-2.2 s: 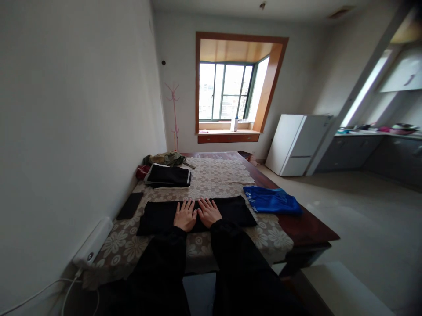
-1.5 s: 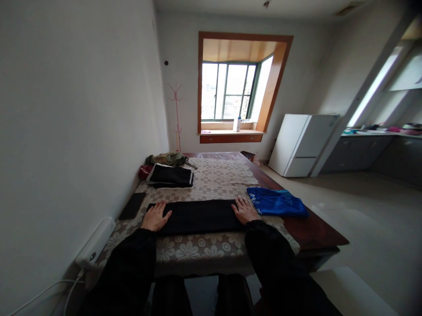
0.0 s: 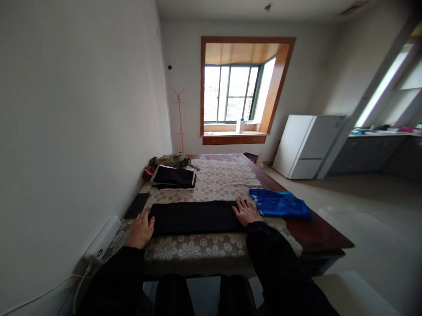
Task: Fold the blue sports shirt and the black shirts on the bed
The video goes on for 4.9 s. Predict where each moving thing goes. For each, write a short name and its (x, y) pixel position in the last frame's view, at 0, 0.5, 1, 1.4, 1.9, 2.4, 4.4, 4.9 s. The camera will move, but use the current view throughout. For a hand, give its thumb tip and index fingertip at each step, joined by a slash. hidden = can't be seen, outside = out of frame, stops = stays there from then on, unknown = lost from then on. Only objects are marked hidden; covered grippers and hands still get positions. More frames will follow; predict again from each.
plain black shirt: (200, 218) (200, 218) (200, 217) (201, 217) (201, 216) (201, 215) (226, 216) (225, 216)
left hand: (152, 218)/(149, 212) (148, 219)/(146, 222) (157, 215)/(148, 219) (151, 213)/(148, 213) (159, 214)/(154, 203) (154, 215)/(154, 204) (201, 204)/(198, 198) (210, 208)/(205, 199)
right hand: (235, 208)/(237, 199) (234, 208)/(237, 201) (234, 208)/(237, 201) (234, 208)/(237, 201) (235, 208)/(237, 201) (207, 219)/(203, 207) (241, 212)/(243, 205) (245, 212)/(248, 205)

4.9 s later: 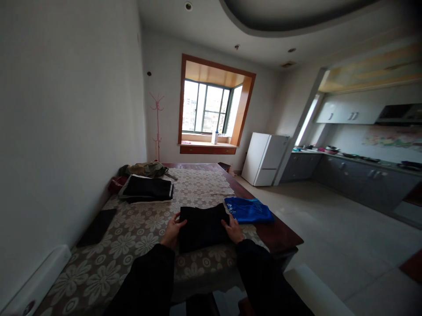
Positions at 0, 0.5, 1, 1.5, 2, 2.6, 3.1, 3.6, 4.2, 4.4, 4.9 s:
plain black shirt: (204, 227) (206, 231) (222, 210) (239, 190) (246, 193) (242, 194) (240, 186) (247, 198) (251, 209) stops
right hand: (223, 221)/(225, 214) (228, 229)/(224, 224) (230, 191)/(228, 179) (243, 172)/(239, 163) (248, 177)/(245, 168) (244, 178)/(240, 169) (247, 171)/(246, 164) (254, 181)/(254, 177) (264, 201)/(267, 198) (263, 204)/(266, 200) (257, 201)/(259, 195)

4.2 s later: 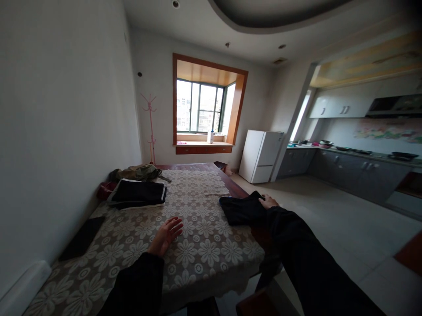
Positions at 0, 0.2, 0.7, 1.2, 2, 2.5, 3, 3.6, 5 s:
black shirt with red logo: (138, 192) (138, 192) (138, 192) (138, 192) (138, 192) (138, 192) (136, 190) (166, 224) (168, 315)
left hand: (176, 221)/(176, 218) (176, 221)/(176, 218) (176, 221)/(177, 218) (175, 221)/(176, 218) (175, 222)/(175, 219) (167, 216)/(173, 217) unknown
right hand: (257, 200)/(261, 196) (256, 202)/(260, 199) (250, 200)/(252, 193) (220, 213)/(220, 202) (227, 206)/(227, 200) (158, 195)/(161, 197) (154, 191)/(156, 192) (186, 235)/(187, 223) (256, 295)/(246, 293)

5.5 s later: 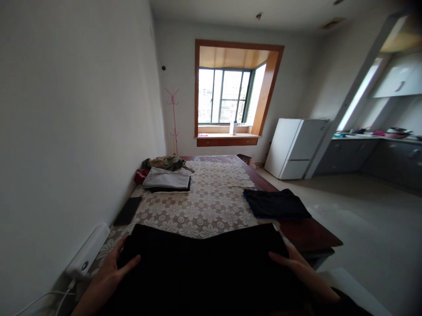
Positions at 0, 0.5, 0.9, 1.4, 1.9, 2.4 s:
black shirt with red logo: (201, 272) (197, 202) (196, 204) (195, 203) (197, 200) (196, 230)
left hand: (140, 251)/(132, 232) (158, 199)/(154, 189) (161, 194)/(162, 191) (159, 197)/(160, 194) (151, 197)/(152, 194) (137, 242)/(142, 245)
right hand: (267, 250)/(264, 239) (236, 197)/(235, 187) (231, 194)/(227, 190) (233, 195)/(231, 192) (242, 195)/(239, 195) (257, 238)/(253, 237)

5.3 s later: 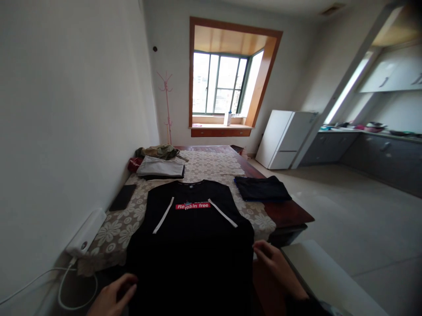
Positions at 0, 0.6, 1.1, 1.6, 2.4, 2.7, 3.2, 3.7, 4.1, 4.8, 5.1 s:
black shirt with red logo: (191, 237) (194, 236) (193, 233) (195, 229) (195, 225) (195, 226) (196, 229) (196, 225) stops
left hand: (136, 287)/(138, 286) (133, 236)/(137, 233) (133, 235)/(135, 234) (149, 199)/(152, 197) (151, 189)/(151, 190) (150, 187)/(150, 189) (151, 189)/(151, 188) (156, 187)/(155, 188) (155, 186)/(156, 187) (173, 185)/(175, 182) (174, 186)/(175, 183)
right hand: (254, 250)/(252, 251) (249, 222)/(248, 222) (251, 223)/(249, 223) (230, 190)/(228, 189) (229, 187)/(229, 187) (231, 187)/(228, 187) (229, 189)/(228, 188) (229, 189)/(227, 188) (227, 187)/(225, 184) (205, 185)/(205, 179) (205, 186)/(205, 180)

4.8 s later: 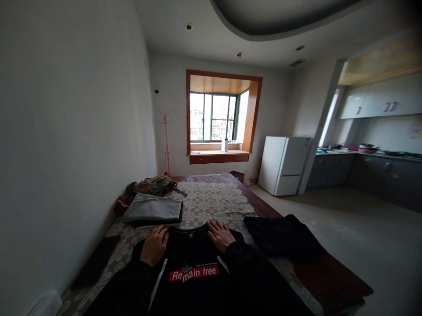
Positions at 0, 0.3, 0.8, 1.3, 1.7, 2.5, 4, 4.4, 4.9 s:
black shirt with red logo: (196, 290) (196, 290) (196, 290) (196, 290) (196, 290) (187, 305) (192, 311) outside outside
left hand: (167, 236)/(169, 230) (167, 237)/(169, 231) (161, 249)/(158, 238) (161, 253)/(155, 240) (162, 255)/(157, 240) (129, 256)/(143, 241) (139, 249)/(141, 244) (149, 263)/(147, 248) (165, 260)/(148, 244)
right hand: (208, 233)/(207, 222) (208, 235)/(207, 223) (222, 245)/(222, 230) (222, 250)/(226, 233) (221, 249)/(226, 233) (185, 258)/(186, 254) (159, 269)/(157, 267) (154, 283)/(150, 263) (226, 251)/(237, 236)

